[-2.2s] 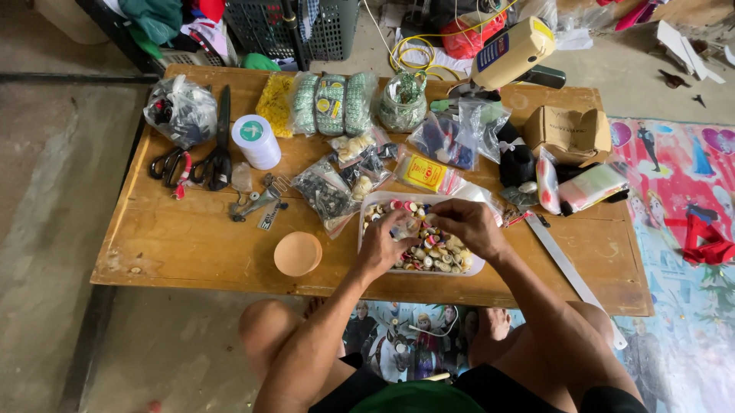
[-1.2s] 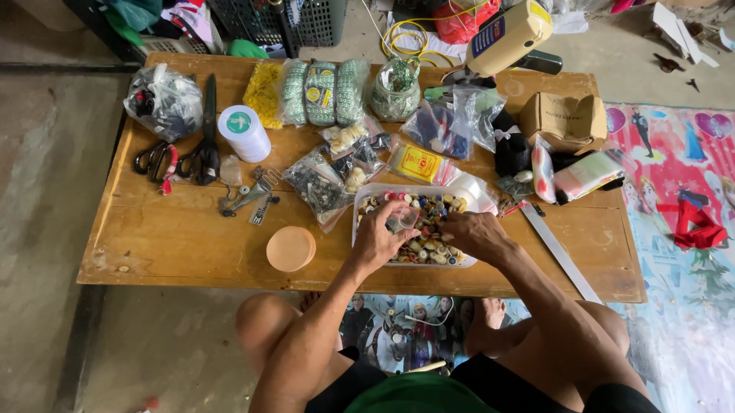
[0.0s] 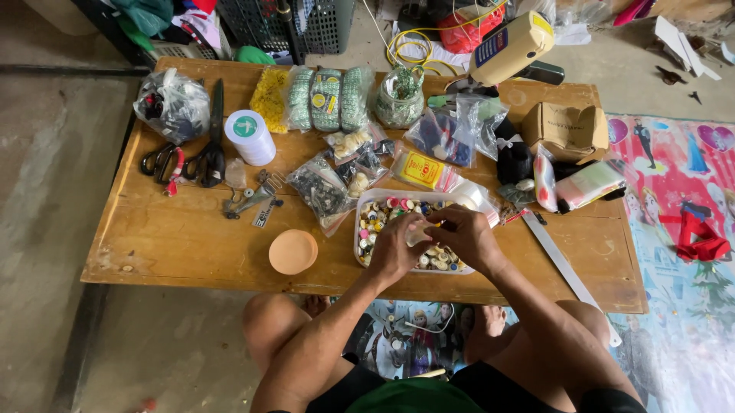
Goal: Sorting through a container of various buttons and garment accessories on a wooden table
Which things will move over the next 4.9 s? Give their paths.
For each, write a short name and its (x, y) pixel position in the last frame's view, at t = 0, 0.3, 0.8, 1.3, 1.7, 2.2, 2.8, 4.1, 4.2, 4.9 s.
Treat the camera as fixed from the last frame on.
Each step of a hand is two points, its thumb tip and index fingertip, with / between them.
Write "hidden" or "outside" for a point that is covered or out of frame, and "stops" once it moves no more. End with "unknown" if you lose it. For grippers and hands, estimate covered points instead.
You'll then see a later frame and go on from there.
small clear zip bag with cream buttons: (418, 232) (402, 217) (385, 208) (386, 213) (389, 216) (393, 218) stops
left hand: (433, 244)/(424, 220) (423, 225)/(410, 206) (404, 213)/(385, 189) (407, 218)/(391, 193) (410, 224)/(395, 197) (413, 225)/(399, 199) (412, 227)/(399, 200) (411, 231)/(400, 204) (413, 230)/(401, 204) (410, 233)/(405, 211)
right hand: (427, 229)/(428, 218) (446, 220)/(444, 216) (441, 231)/(441, 228) (438, 237)/(433, 222) (438, 231)/(433, 223) (433, 235)/(429, 230) (428, 260)/(416, 250) (412, 252)/(419, 252) (410, 254)/(417, 252) (433, 222)/(428, 216)

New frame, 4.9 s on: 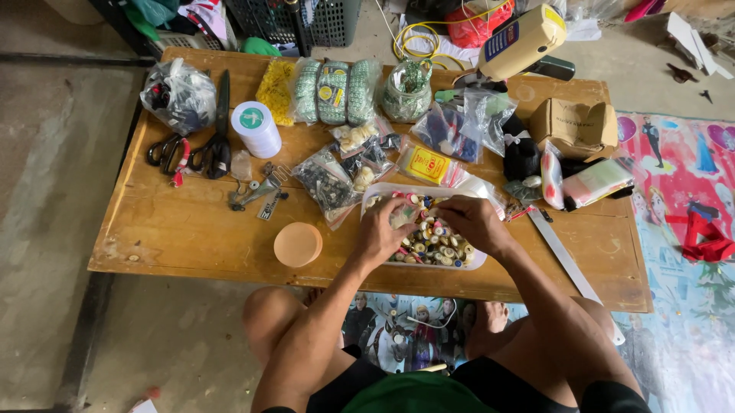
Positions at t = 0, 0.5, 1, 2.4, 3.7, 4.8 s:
small clear zip bag with cream buttons: (403, 215) (415, 225) (377, 193) (390, 206) (365, 203) (365, 205)
left hand: (415, 227)/(410, 204) (424, 238)/(422, 209) (396, 199)/(381, 179) (407, 219)/(392, 192) (384, 207)/(365, 182) (385, 210)/(366, 185)
right hand: (438, 216)/(434, 210) (423, 222)/(418, 214) (418, 219)/(416, 213) (411, 199)/(408, 184) (393, 242)/(392, 240) (377, 231)/(388, 232)

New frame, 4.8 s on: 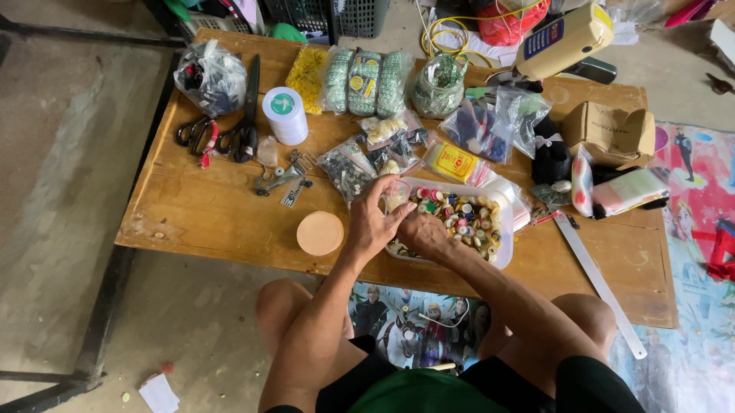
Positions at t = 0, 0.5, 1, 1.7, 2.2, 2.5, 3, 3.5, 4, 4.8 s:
small clear zip bag with cream buttons: (395, 197) (399, 198) (421, 207) (420, 212) (409, 224) (409, 226) (409, 226) (423, 206) stops
left hand: (415, 204)/(398, 177) (414, 205)/(399, 180) (435, 216)/(425, 189) (424, 202)/(422, 194) (401, 195)/(403, 193) (408, 202)/(408, 200) (407, 203)/(407, 201) (429, 226)/(424, 188) (438, 220)/(426, 194) (435, 223)/(431, 203)
right hand: (397, 225)/(408, 227) (429, 199)/(425, 194) (431, 196)/(430, 187) (427, 204)/(427, 203) (439, 243)/(432, 235) (426, 236)/(428, 231) (421, 231)/(422, 230) (433, 204)/(434, 207) (432, 207)/(435, 208) (434, 210)/(428, 205)

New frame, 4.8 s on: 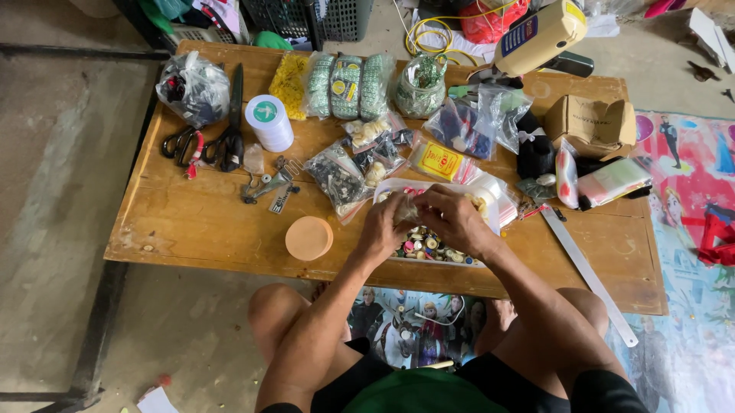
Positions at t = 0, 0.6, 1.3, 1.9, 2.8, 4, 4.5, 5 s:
small clear zip bag with cream buttons: (407, 210) (400, 211) (387, 204) (387, 206) (386, 207) (395, 205) (394, 199) (388, 199)
left hand: (422, 224)/(416, 205) (407, 223)/(407, 212) (407, 210)/(400, 200) (409, 212)/(399, 199) (406, 214)/(396, 203) (415, 208)/(411, 200) (404, 205)/(400, 189) (400, 203)/(396, 190)
right hand: (419, 211)/(412, 207) (407, 220)/(403, 217) (420, 227)/(416, 222) (414, 230)/(416, 220) (409, 231)/(412, 226) (435, 205)/(432, 202) (417, 249)/(415, 239) (412, 234)/(411, 227)

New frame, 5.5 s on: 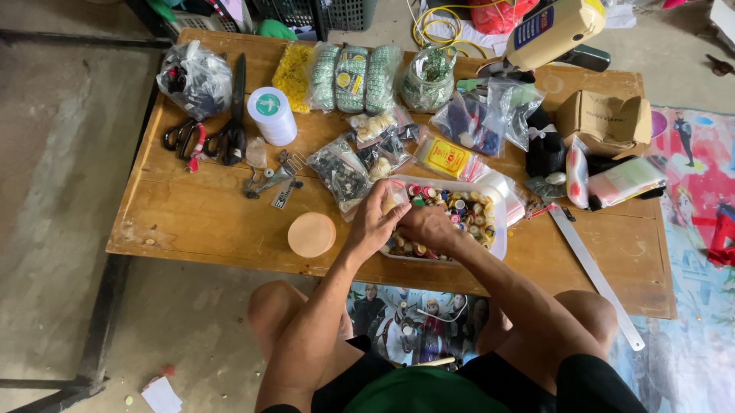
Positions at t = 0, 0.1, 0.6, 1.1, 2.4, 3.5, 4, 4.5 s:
small clear zip bag with cream buttons: (394, 197) (394, 198) (396, 197) (390, 199) (389, 200) (417, 216) stops
left hand: (408, 203)/(401, 189) (408, 203)/(402, 187) (409, 203)/(404, 187) (403, 203)/(398, 188) (405, 206)/(397, 191) (436, 224)/(424, 203) (432, 227)/(425, 201) (439, 216)/(422, 201)
right hand: (401, 233)/(406, 225) (403, 226)/(408, 222) (389, 237)/(397, 232) (391, 232)/(406, 224) (416, 206)/(413, 205) (430, 209)/(424, 205) (422, 214)/(424, 209) (424, 214)/(425, 205)

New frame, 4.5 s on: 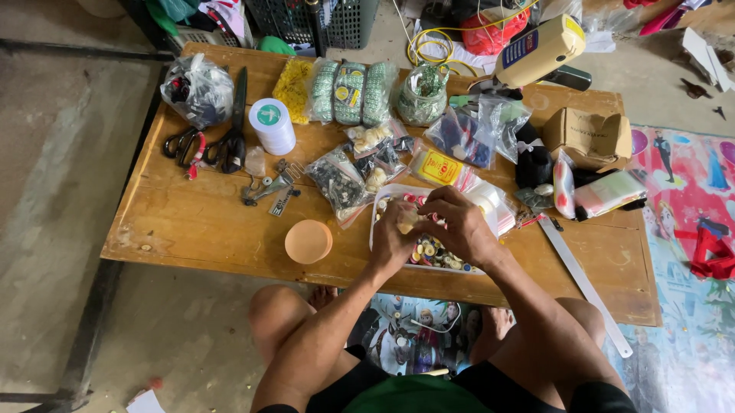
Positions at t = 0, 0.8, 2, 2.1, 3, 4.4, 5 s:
small clear zip bag with cream buttons: (409, 221) (412, 222) (410, 226) (411, 227) (367, 158) stops
small empty clear zip bag: hidden hidden hidden hidden hidden (444, 203) (428, 214)
left hand: (432, 224)/(416, 210) (413, 210)/(415, 209) (417, 221)/(414, 224) (415, 223)/(411, 227) (364, 188)/(368, 181) (454, 224)/(454, 225) (438, 215)/(427, 228)
right hand: (418, 221)/(419, 212) (428, 215)/(428, 208) (417, 228)/(416, 225) (416, 228)/(416, 225) (455, 159)/(453, 154) (456, 206)/(454, 205) (441, 224)/(442, 215)

